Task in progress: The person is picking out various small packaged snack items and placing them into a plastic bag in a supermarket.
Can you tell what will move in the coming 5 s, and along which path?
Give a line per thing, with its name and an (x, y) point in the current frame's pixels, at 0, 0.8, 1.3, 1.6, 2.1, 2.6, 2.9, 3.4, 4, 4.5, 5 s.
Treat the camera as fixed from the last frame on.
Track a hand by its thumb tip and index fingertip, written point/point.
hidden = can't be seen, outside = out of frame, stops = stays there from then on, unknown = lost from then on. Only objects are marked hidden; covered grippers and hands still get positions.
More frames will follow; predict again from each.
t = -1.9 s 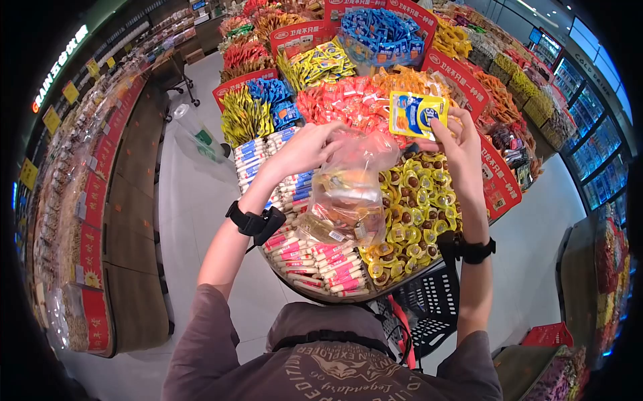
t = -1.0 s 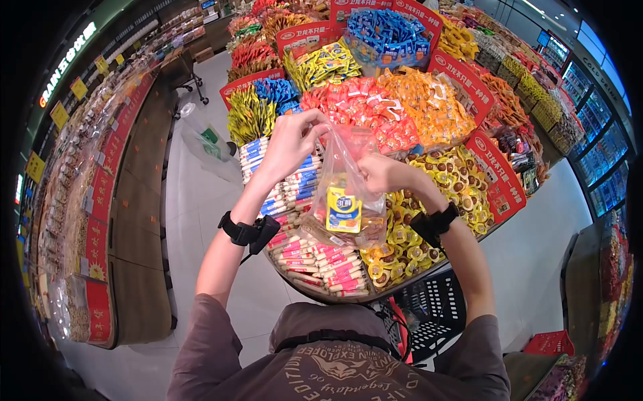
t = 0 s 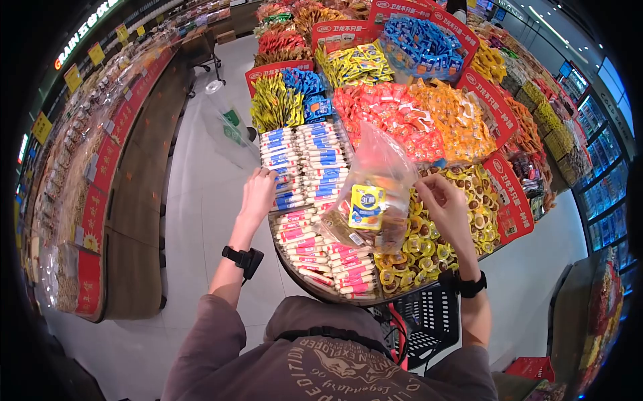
white sausage stick with blue label: hidden (277, 160) (312, 172) (316, 179) (324, 186) (349, 194) (344, 206) (309, 178) (331, 180) stops
left hand: (275, 179)/(275, 175) (278, 168)/(277, 156) (292, 171)/(285, 154) (291, 180)/(277, 157) (294, 187)/(285, 165) (326, 213)/(317, 194) (330, 217)/(334, 202) (321, 187)/(319, 164) (299, 182)/(292, 157) stops
right hand: (419, 184)/(418, 186) (398, 194)/(398, 193) (345, 191)/(349, 169) (350, 194)/(358, 171) (364, 188)/(365, 184) (353, 188)/(365, 154) (343, 194)/(363, 137) (333, 205)/(341, 183) (363, 188)/(363, 186) (362, 188)/(362, 182) (357, 194)/(362, 172)

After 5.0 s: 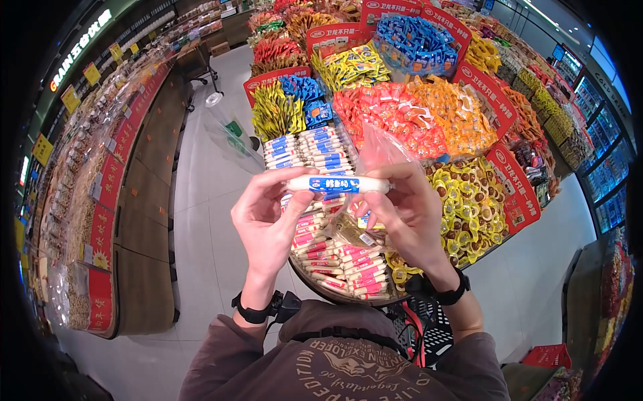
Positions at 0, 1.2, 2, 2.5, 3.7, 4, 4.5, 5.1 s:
clear plastic bag of snacks: (375, 194) (375, 194) (375, 194) (375, 194) (375, 194) (383, 200) (389, 195) (385, 199)
white sausage stick with blue label: (338, 184) (338, 182) (333, 180) (332, 185) (448, 164) (430, 145) hidden hidden
left hand: (304, 187)/(295, 166) (302, 186)/(292, 166) (303, 185)/(295, 166) (303, 189)/(293, 174) (371, 172)/(376, 160) (383, 146)/(389, 141) (388, 153)/(392, 147) (396, 161)/(397, 158)
right hand: (365, 195)/(368, 173) (369, 192)/(371, 170) (368, 191)/(367, 170) (367, 187)/(365, 169) (440, 168)/(441, 159) (442, 137)/(438, 137) (381, 165)/(376, 161) (376, 177)/(369, 168)

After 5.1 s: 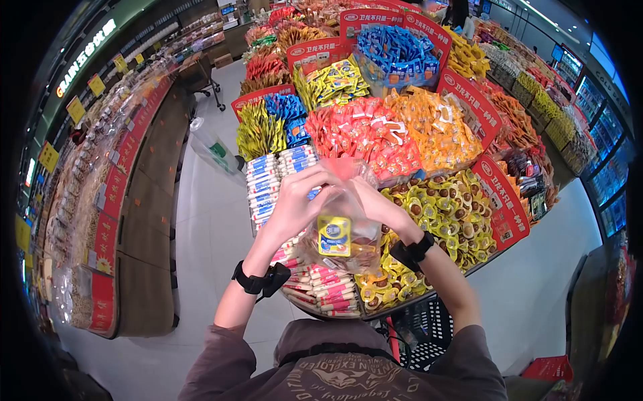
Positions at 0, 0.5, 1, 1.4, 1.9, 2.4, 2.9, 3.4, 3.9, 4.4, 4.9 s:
yellow and blue snack packet: hidden hidden hidden hidden (262, 132) (272, 127) (254, 157) (303, 205) (297, 223) (294, 222) (274, 218)
left hand: (338, 186)/(339, 182) (293, 217)/(291, 206) (294, 246)/(292, 237) (281, 219)/(280, 215) (266, 138)/(263, 140) (260, 128)/(259, 131) (240, 175)/(238, 174) (295, 247)/(294, 237) (280, 234)/(279, 224) (273, 232)/(271, 212) (257, 230)/(256, 211)
right hand: (332, 198)/(324, 190) (388, 183)/(385, 178) (388, 227)/(389, 219) (385, 230)/(385, 223) (387, 227)/(385, 218) (386, 226)/(385, 218) (389, 200)/(389, 193) (310, 213)/(303, 208) (313, 222)/(308, 210) (311, 221)/(302, 203) (291, 223)/(291, 194)

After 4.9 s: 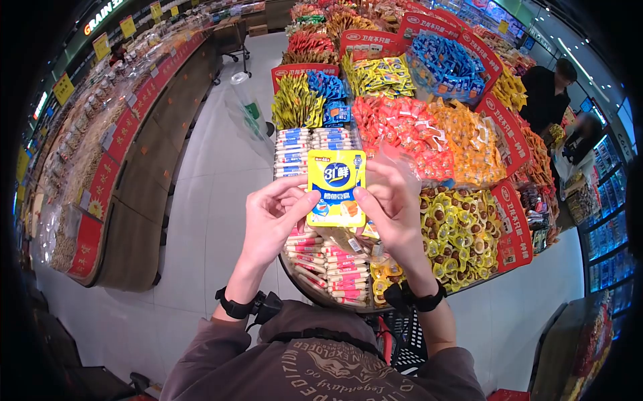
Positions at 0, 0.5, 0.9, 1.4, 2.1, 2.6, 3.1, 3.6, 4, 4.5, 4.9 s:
clear plastic bag of snacks: (380, 190) (380, 190) (380, 190) (380, 190) (380, 190) (380, 190) (380, 190) (380, 190) (379, 213) (382, 214) (385, 213)
yellow and blue snack packet: (337, 188) (340, 182) (321, 186) (320, 189) (321, 171) (307, 178) (326, 197) (427, 160) (404, 164) (395, 174) (397, 207)
left hand: (315, 196)/(315, 177) (326, 213)/(329, 176) (297, 192)/(292, 167) (295, 194)/(294, 181) (290, 179)/(295, 169) (292, 187)/(295, 171) (315, 224)/(319, 207) (368, 168)/(377, 150) (381, 157)/(387, 154) (372, 152)/(384, 155) (363, 159)/(372, 160)
right hand: (357, 197)/(358, 169) (336, 193)/(334, 172) (339, 184)/(325, 184) (338, 184)/(331, 177) (340, 163)/(335, 149) (327, 175)/(331, 151) (322, 198)/(324, 196) (431, 171)/(435, 163) (416, 165)/(412, 161) (409, 182)/(403, 177) (420, 200)/(415, 194)

